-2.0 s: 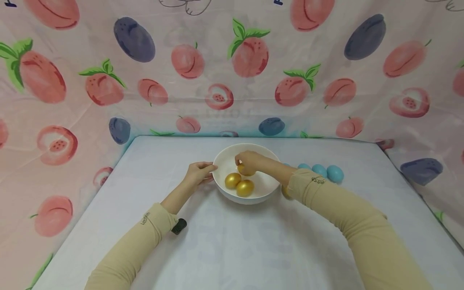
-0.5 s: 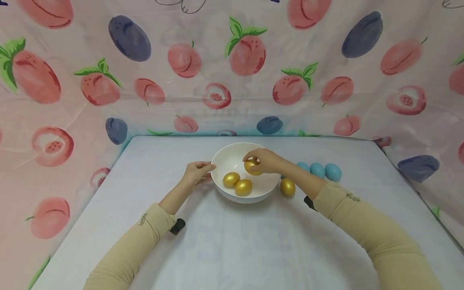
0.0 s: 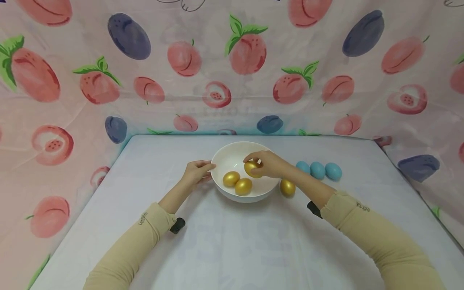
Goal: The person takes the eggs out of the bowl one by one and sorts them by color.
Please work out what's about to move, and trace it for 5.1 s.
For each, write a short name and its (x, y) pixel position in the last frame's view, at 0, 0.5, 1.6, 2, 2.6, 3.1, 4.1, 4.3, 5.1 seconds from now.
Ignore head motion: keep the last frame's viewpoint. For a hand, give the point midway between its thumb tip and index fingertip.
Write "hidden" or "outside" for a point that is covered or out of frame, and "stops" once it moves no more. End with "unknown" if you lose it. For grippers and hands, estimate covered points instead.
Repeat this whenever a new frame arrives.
golden egg: (253, 168) (254, 170) (275, 171) (289, 173) (307, 183) (308, 186) (306, 185) stops
right hand: (249, 167) (251, 169) (273, 168) (286, 170) (304, 178) (305, 181) (302, 180) stops

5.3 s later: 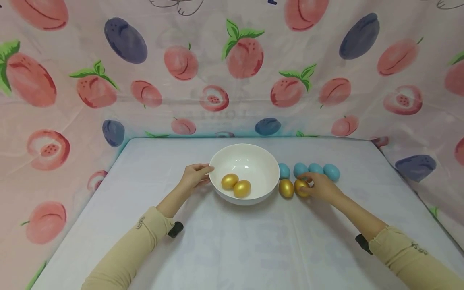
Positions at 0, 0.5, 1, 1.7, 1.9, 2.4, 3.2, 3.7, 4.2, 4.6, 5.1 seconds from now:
right hand: (299, 183) (299, 182) (296, 173) (278, 165) (272, 164) (258, 162) (237, 166) (226, 175) (225, 182) stops

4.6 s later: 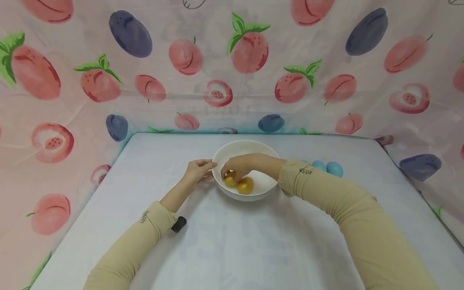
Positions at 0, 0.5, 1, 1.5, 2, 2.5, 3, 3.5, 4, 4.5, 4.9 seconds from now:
golden egg: (231, 179) (234, 175) (234, 168) (236, 161) (248, 161) (263, 164) (282, 166) (298, 175) (311, 180) (326, 183) (329, 185)
right hand: (230, 182) (231, 178) (232, 171) (234, 164) (244, 164) (259, 165) (278, 168) (295, 176) (306, 179) (321, 179) (323, 179)

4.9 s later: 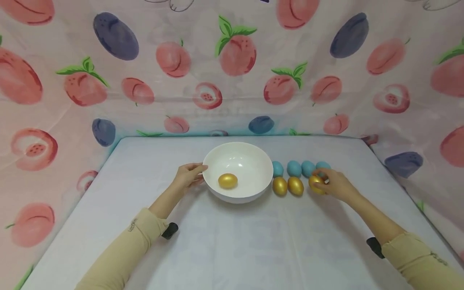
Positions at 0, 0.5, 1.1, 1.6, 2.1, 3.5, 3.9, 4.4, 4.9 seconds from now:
right hand: (312, 179) (309, 181) (309, 181) (310, 180) (312, 180) (304, 169) (291, 165) (272, 157) (254, 155)

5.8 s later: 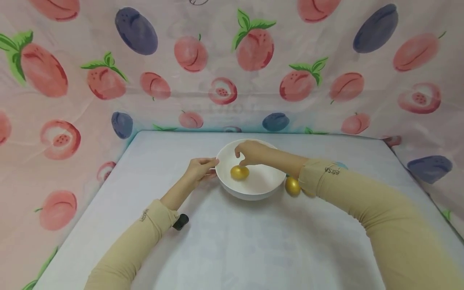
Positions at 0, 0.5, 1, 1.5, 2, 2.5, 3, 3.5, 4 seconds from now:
golden egg: (240, 172) (240, 172) (242, 175) (244, 173) (247, 171) (249, 174) (254, 175) (260, 172) (272, 170)
right hand: (240, 162) (234, 169) (238, 176) (241, 175) (243, 172) (246, 175) (249, 176) (254, 174) (267, 172)

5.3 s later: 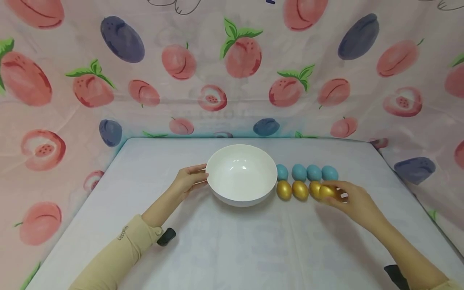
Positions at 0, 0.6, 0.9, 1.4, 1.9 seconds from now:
golden egg: (328, 193) (338, 192) (337, 191) (335, 190) (334, 187)
right hand: (323, 192) (335, 189) (334, 187) (331, 186) (330, 183)

